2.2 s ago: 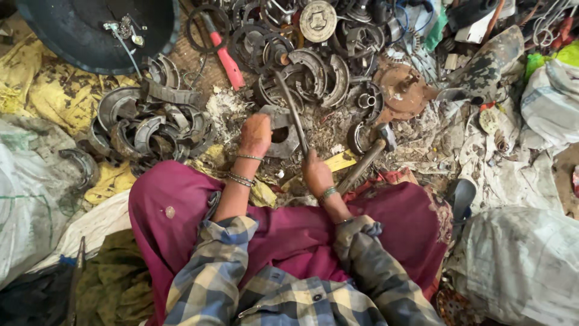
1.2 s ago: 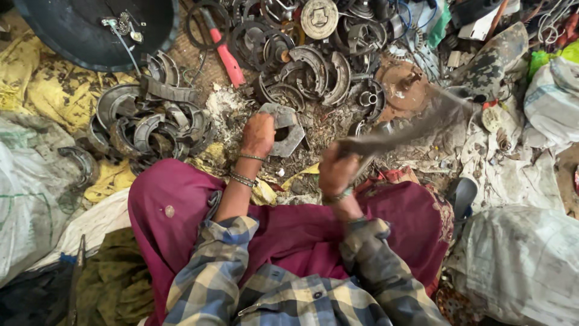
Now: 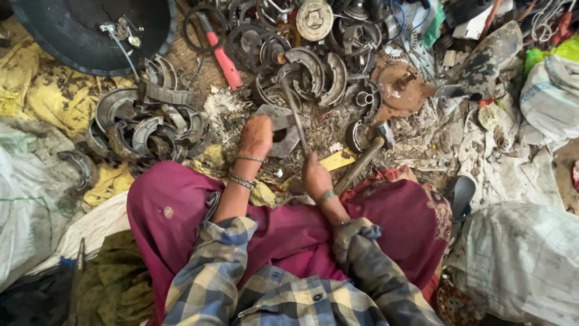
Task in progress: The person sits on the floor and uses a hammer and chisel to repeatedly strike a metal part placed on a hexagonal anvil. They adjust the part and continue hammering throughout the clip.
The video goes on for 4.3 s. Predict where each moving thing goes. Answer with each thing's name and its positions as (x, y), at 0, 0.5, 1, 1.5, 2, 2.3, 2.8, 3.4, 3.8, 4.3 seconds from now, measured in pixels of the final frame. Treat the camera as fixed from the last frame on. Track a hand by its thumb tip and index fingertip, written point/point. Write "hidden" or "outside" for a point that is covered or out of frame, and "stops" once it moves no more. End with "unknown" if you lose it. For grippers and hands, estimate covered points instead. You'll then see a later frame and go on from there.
curved machete-like blade: (297, 118) (317, 108) (366, 117) (376, 116) (369, 131) (312, 101) (309, 108) (318, 100) (305, 112) (305, 112)
right hand: (316, 155)/(314, 162) (313, 149)/(317, 146) (324, 147)/(323, 146) (326, 143)/(333, 137) (319, 150)/(325, 148) (308, 154)/(317, 150) (308, 157)/(316, 152) (314, 152)/(321, 149) (310, 155)/(317, 153) (308, 154)/(316, 150)

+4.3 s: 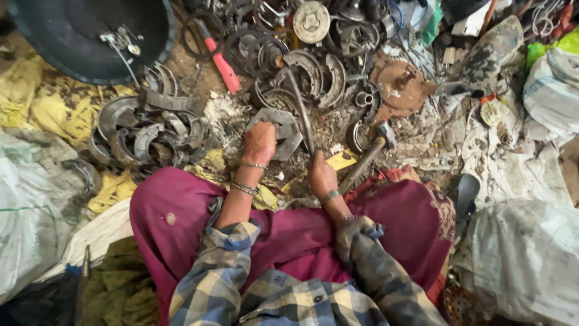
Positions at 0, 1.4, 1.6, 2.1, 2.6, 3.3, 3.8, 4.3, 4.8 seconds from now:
curved machete-like blade: (303, 113) (294, 110) (319, 100) (326, 99) (317, 98) (333, 114) (378, 141) (387, 111) (385, 108)
curved metal brake shoe: (280, 131) (279, 130) (280, 131) (281, 131) (280, 130) (273, 116) stops
left hand: (271, 129)/(270, 132) (271, 129)/(270, 132) (271, 129)/(270, 132) (272, 130)/(271, 133) (271, 130)/(270, 133) (265, 125)/(262, 128) (263, 126)/(259, 125) stops
right hand: (307, 155)/(316, 151) (307, 155)/(315, 153) (313, 153)/(321, 149) (315, 151)/(323, 150) (313, 151)/(320, 147) (312, 164)/(321, 155) (322, 162)/(327, 155) (324, 156)/(325, 156) (326, 153)/(329, 150)

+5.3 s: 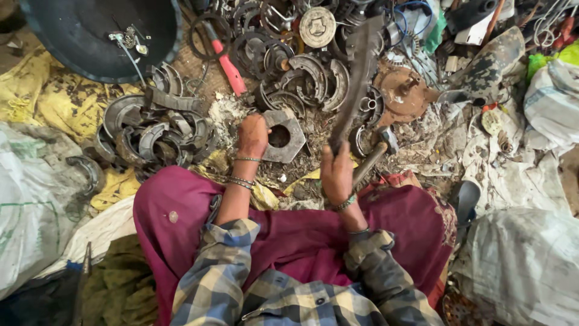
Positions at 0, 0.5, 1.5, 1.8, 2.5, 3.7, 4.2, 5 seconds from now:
curved machete-like blade: (355, 92) (315, 103) (312, 115) (385, 151) (301, 115) (300, 127) (300, 126) (295, 120)
curved metal brake shoe: (273, 120) (274, 119) (274, 120) (275, 117) (274, 118) (267, 111) (257, 116) (259, 118)
left hand: (266, 125)/(263, 127) (268, 125)/(264, 126) (266, 125)/(262, 125) (268, 127)/(265, 127) (266, 126)/(263, 125) (271, 122)/(261, 110) (253, 102)/(249, 118) (252, 108)/(246, 122)
right hand: (326, 155)/(330, 153) (311, 157)/(319, 156) (309, 159)/(319, 154) (324, 155)/(325, 154) (305, 162)/(314, 158) (303, 168)/(311, 161) (302, 168)/(309, 164) (291, 169)/(299, 160)

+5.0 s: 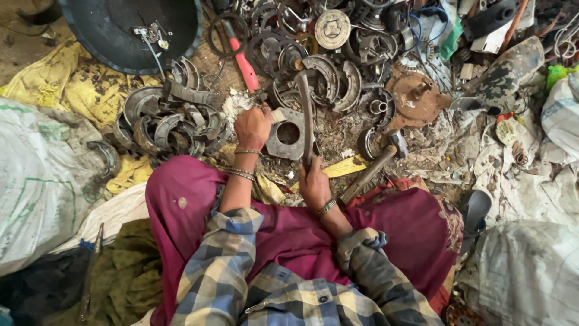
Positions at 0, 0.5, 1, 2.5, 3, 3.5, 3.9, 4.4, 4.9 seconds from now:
curved machete-like blade: (308, 120) (370, 138) (355, 126) (316, 102) (314, 112) (296, 119) (317, 96) (372, 100) (395, 102)
right hand: (301, 167)/(309, 159) (312, 163)/(316, 160) (308, 162)/(313, 161) (306, 158)/(314, 153) (307, 157)/(314, 155) (297, 156)/(306, 153) (304, 141)/(310, 141) (313, 140)/(320, 137) (317, 138)/(322, 136)

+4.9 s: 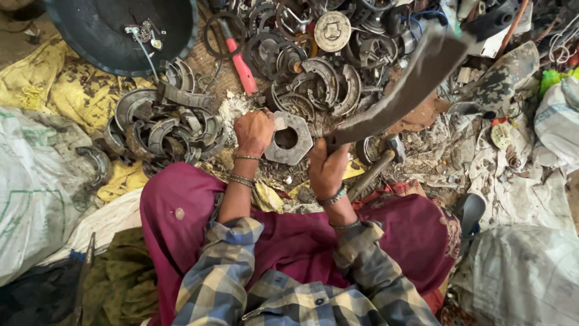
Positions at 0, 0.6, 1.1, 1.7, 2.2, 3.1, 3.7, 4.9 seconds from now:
curved machete-like blade: (394, 107) (347, 113) (387, 153) (334, 122) (382, 152) (305, 97) (311, 110) (388, 170)
curved metal brake shoe: (277, 122) (276, 121) (273, 117) stops
left hand: (269, 109)/(263, 123) (267, 109)/(261, 123) (263, 106)/(257, 119) (263, 107)/(257, 119) (265, 108)/(257, 120) (262, 108)/(257, 120) (255, 106)/(251, 118) (255, 106)/(252, 119)
right hand: (317, 142)/(322, 139) (310, 157)/(316, 153) (315, 163)/(317, 162) (306, 164)/(309, 163) (312, 158)/(314, 159) (301, 157)/(310, 150) (302, 170)/(311, 164) (316, 167)/(315, 169)

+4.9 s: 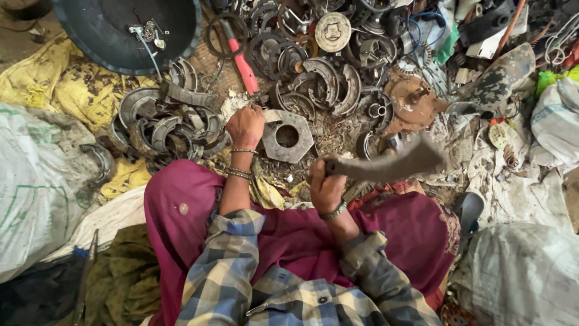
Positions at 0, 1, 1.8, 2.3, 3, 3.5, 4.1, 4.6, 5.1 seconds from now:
curved machete-like blade: (387, 168) (359, 123) (291, 128) (278, 122) (299, 105) (289, 105) (314, 97) (314, 104) (292, 113)
right hand: (316, 165)/(315, 167) (312, 165)/(315, 163) (293, 173)/(301, 166) (291, 167)/(298, 165) (297, 162)/(307, 157) (295, 162)/(303, 158) (302, 155)/(311, 154) (302, 159)/(310, 156) (295, 170)/(304, 162)

